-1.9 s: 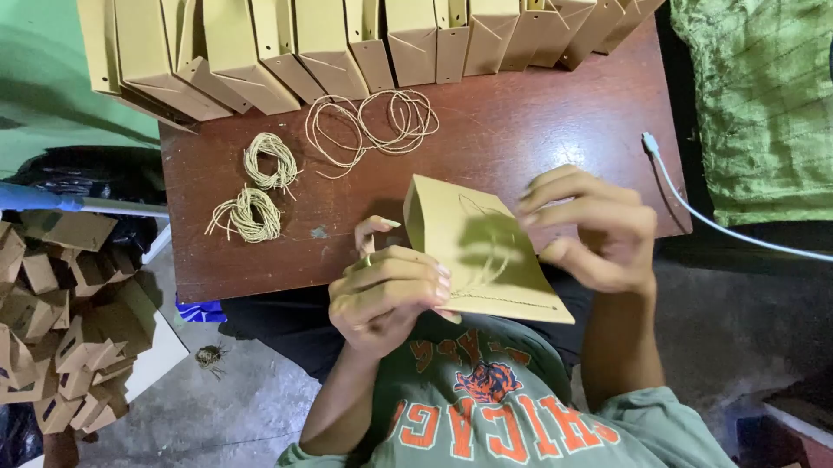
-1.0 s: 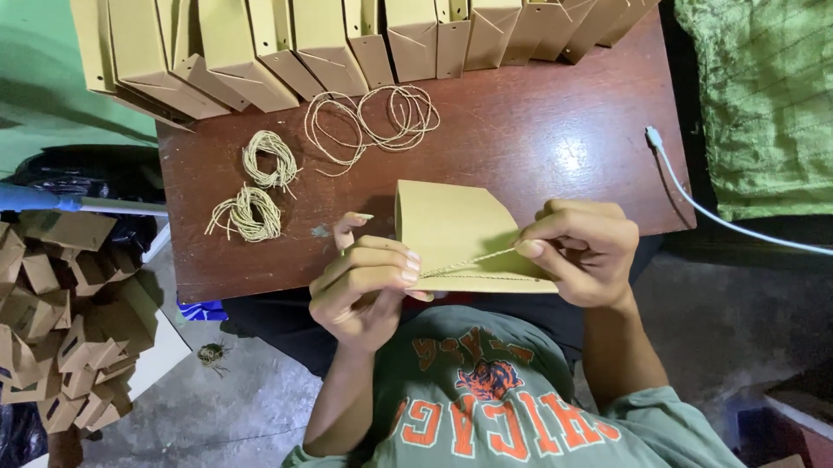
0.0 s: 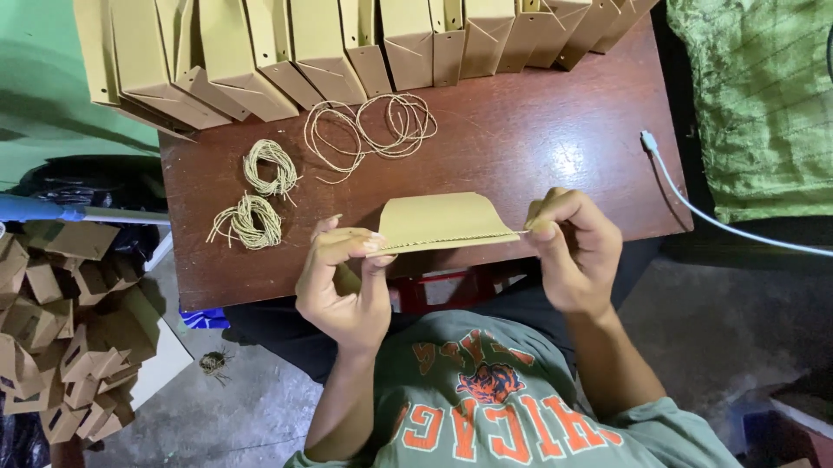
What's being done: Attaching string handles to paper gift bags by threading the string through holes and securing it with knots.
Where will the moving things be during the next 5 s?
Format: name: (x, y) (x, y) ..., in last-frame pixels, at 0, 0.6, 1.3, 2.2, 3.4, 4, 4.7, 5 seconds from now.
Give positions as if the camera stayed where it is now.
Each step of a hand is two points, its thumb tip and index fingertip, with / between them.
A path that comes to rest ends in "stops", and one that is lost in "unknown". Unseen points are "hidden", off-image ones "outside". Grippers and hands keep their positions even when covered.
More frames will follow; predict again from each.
brown paper gift bag with window: (445, 224) (488, 183) (440, 170) (445, 165) (442, 166) (440, 168) (443, 170) (446, 171)
short twine handle string: (453, 241) (532, 230) (443, 266) (439, 242) (441, 238) (443, 239) (453, 239) (457, 241)
left hand: (393, 243)/(378, 253) (505, 275)/(500, 282) (473, 288)/(468, 288) (436, 245)/(436, 237) (426, 235)/(424, 236) (431, 241)/(425, 243) (444, 242)/(442, 246) (447, 245)/(445, 248)
right hand: (539, 219)/(530, 237) (592, 192)/(572, 211) (439, 252)/(443, 253) (448, 237)/(447, 232) (457, 225)/(460, 229) (461, 225)/(462, 228) (461, 228)/(463, 232) (464, 228)/(471, 234)

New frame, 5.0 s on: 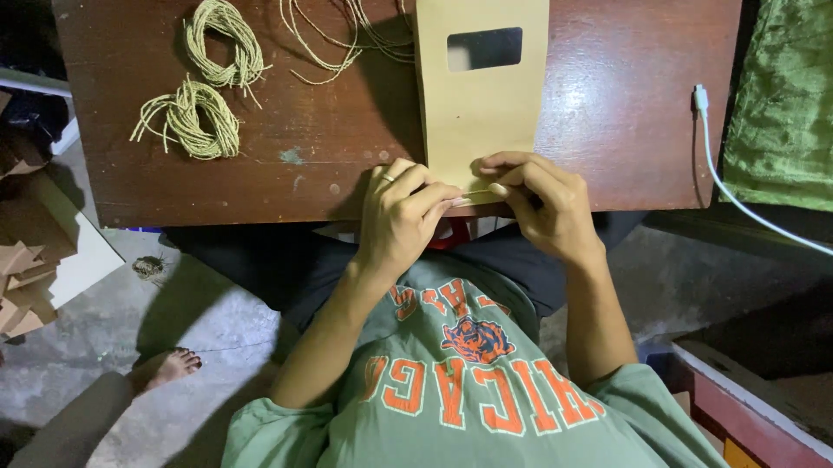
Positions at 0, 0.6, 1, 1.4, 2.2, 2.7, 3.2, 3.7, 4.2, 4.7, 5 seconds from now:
short twine handle string: (475, 194) (473, 194) (469, 182) (468, 187) (461, 193) (460, 195) (454, 193) (456, 192) stops
right hand: (489, 179)/(497, 189) (493, 179)/(502, 188) (493, 172)/(494, 178) (479, 183)/(473, 190) (468, 186)/(464, 197) (471, 185)/(464, 200) (467, 177)/(462, 190) (461, 178)/(463, 187) (456, 179)/(462, 185) (466, 180)/(468, 184) (475, 178)/(472, 176)

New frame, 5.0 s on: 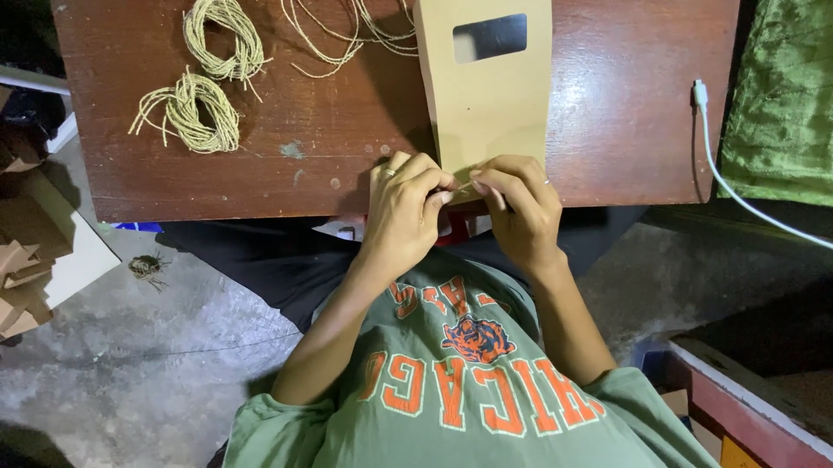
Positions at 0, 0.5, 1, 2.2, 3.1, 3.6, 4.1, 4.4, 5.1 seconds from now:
left hand: (449, 195)/(454, 196) (450, 194)/(454, 197) (451, 192)/(454, 196) (462, 183)/(459, 187) stops

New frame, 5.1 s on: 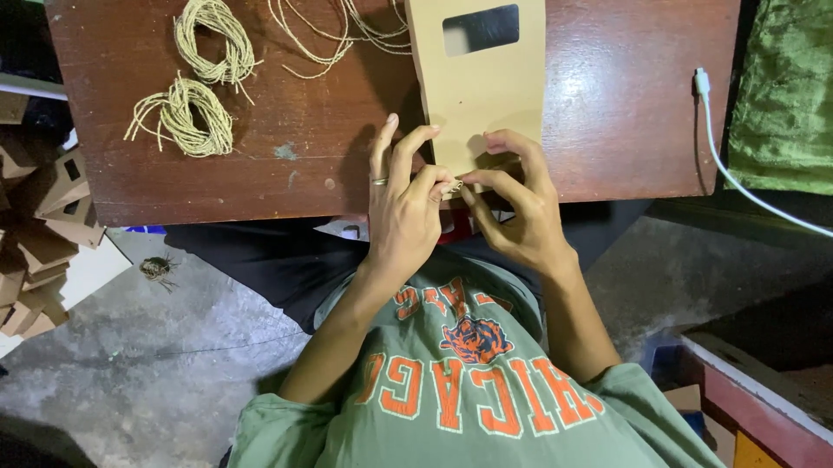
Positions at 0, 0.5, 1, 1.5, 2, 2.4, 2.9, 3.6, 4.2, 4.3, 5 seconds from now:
left hand: (455, 177)/(447, 186) (457, 179)/(450, 185) (455, 177)/(452, 181) (455, 183)/(459, 183) (452, 177)/(455, 182) (449, 178)/(452, 190) (448, 179)/(450, 187) (450, 179)/(452, 185) (456, 182)/(451, 179) (456, 183)/(450, 180) (438, 175)/(446, 179)

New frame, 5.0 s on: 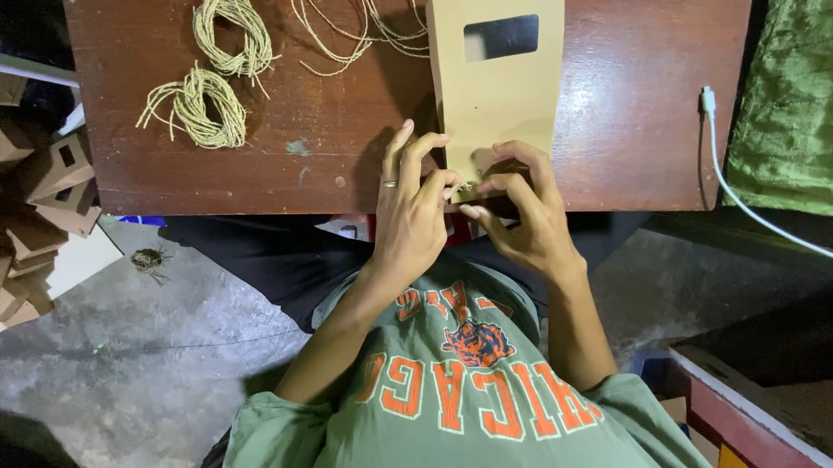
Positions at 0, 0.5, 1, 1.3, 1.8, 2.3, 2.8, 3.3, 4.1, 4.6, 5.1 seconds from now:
left hand: (449, 182)/(457, 187) (453, 181)/(455, 192) (459, 184)/(460, 185) (462, 188)/(460, 181) (476, 198)/(471, 185) (470, 182)/(462, 185) (463, 184)/(450, 186) (459, 181)/(449, 185) (463, 185)/(456, 186) (457, 192)/(470, 189) (453, 193)/(474, 189)
right hand: (469, 198)/(482, 184) (461, 193)/(471, 186) (476, 183)/(482, 181) (480, 183)/(487, 181) (482, 183)/(490, 181) (481, 181)/(489, 179) (478, 180)/(487, 180) (477, 181)/(486, 181) (482, 176)/(490, 183) stops

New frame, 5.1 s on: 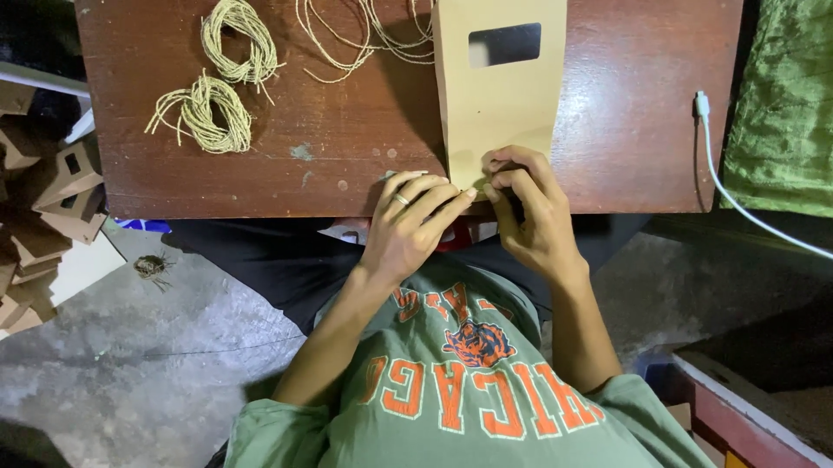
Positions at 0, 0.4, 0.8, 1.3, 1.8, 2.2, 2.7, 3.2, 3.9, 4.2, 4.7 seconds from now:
brown paper gift bag with window: (500, 95) (501, 94) (503, 102) (507, 106) (511, 107) (509, 106) (511, 107) (511, 107) (514, 107) (510, 107) (504, 109)
left hand: (457, 194)/(476, 190) (454, 196)/(471, 194) (456, 200)/(473, 201) (462, 208)/(465, 212) (466, 209)/(458, 219) (467, 212)/(458, 219) (473, 203)/(475, 194) (470, 206)/(471, 195) (477, 197)/(471, 198) (467, 207)/(470, 187) (463, 207)/(477, 180)
right hand: (486, 182)/(494, 186) (486, 186)/(494, 187) (499, 186)/(495, 186) (501, 188)/(499, 190) (497, 191)/(494, 184) (490, 210)/(492, 180) (491, 211)/(496, 185) (489, 205)/(499, 191) (492, 200)/(488, 195) (491, 201)/(482, 187) (507, 198)/(528, 174)

